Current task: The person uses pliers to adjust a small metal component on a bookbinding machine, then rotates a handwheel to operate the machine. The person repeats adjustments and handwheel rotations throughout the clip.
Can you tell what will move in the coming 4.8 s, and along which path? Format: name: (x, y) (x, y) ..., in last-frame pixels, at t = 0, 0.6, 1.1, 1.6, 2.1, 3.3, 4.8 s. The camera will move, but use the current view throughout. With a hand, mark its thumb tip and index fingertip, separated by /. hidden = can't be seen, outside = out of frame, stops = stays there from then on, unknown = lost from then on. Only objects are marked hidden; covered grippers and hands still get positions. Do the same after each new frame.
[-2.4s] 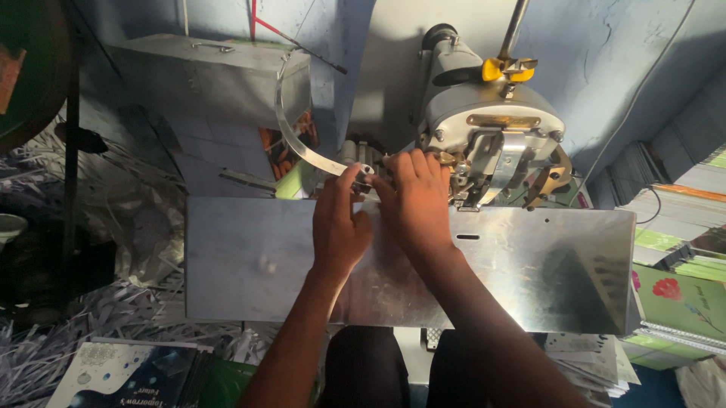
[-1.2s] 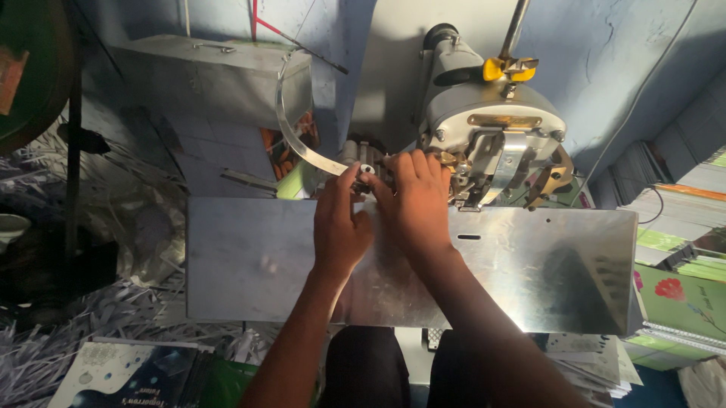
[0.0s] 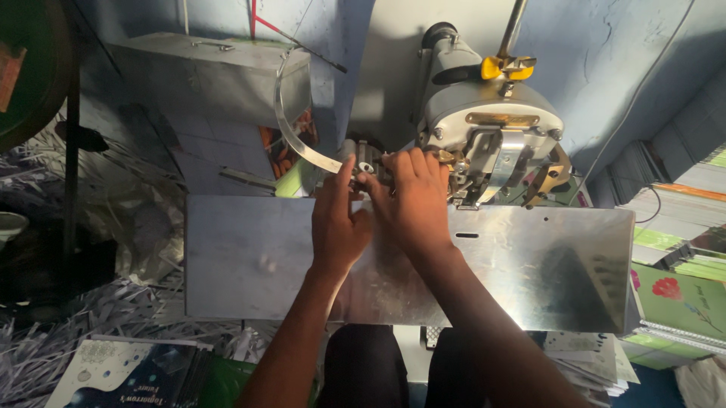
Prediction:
left hand: (355, 206)/(351, 156) (353, 207)/(358, 159) (350, 203)/(343, 160) (350, 170)/(356, 146) (348, 173)/(363, 158) (352, 173)/(365, 156) (361, 173)/(367, 158)
right hand: (363, 179)/(386, 162) (368, 177)/(387, 163) (376, 178)/(386, 163) (378, 181)/(385, 163) (364, 178)/(386, 161) (366, 177)/(386, 161) (470, 142)/(459, 118)

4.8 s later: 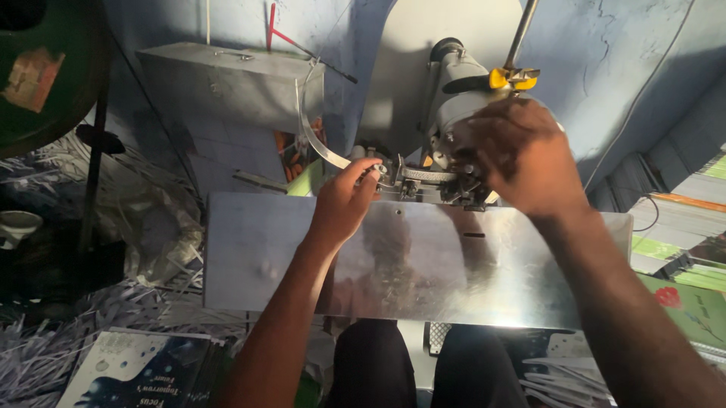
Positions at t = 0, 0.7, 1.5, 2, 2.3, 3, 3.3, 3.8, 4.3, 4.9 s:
left hand: (376, 176)/(381, 162) (382, 178)/(372, 164) (370, 171)/(381, 162) (361, 166)/(363, 139) (356, 167)/(314, 117) (366, 164)/(353, 153) (374, 165)/(363, 161) (372, 167)/(360, 164) (373, 167)/(362, 165) (368, 173)/(362, 168)
right hand: (479, 147)/(469, 125) (505, 136)/(489, 115) (502, 132)/(487, 115) (504, 133)/(490, 115) (505, 135)/(490, 113) (505, 134)/(491, 113) (503, 134)/(490, 117) stops

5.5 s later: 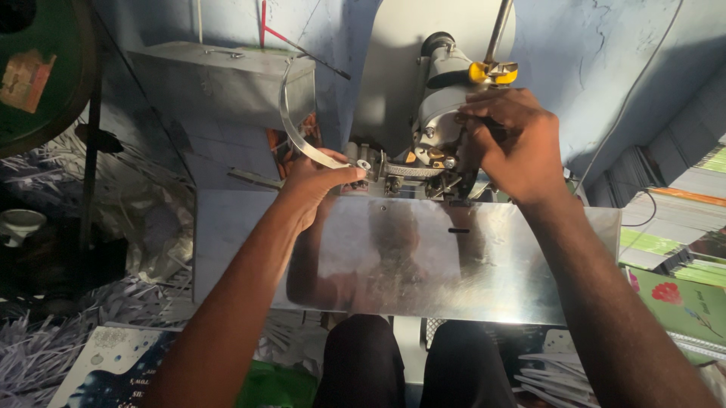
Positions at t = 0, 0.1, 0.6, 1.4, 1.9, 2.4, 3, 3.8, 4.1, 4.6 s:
left hand: (360, 177)/(348, 161) (360, 176)/(348, 161) (353, 168)/(346, 163) (354, 171)/(345, 158) (356, 174)/(345, 161) (344, 163)/(347, 166) (352, 166)/(353, 163) (359, 173)/(355, 165) (363, 173)/(355, 161) (351, 165)/(353, 164)

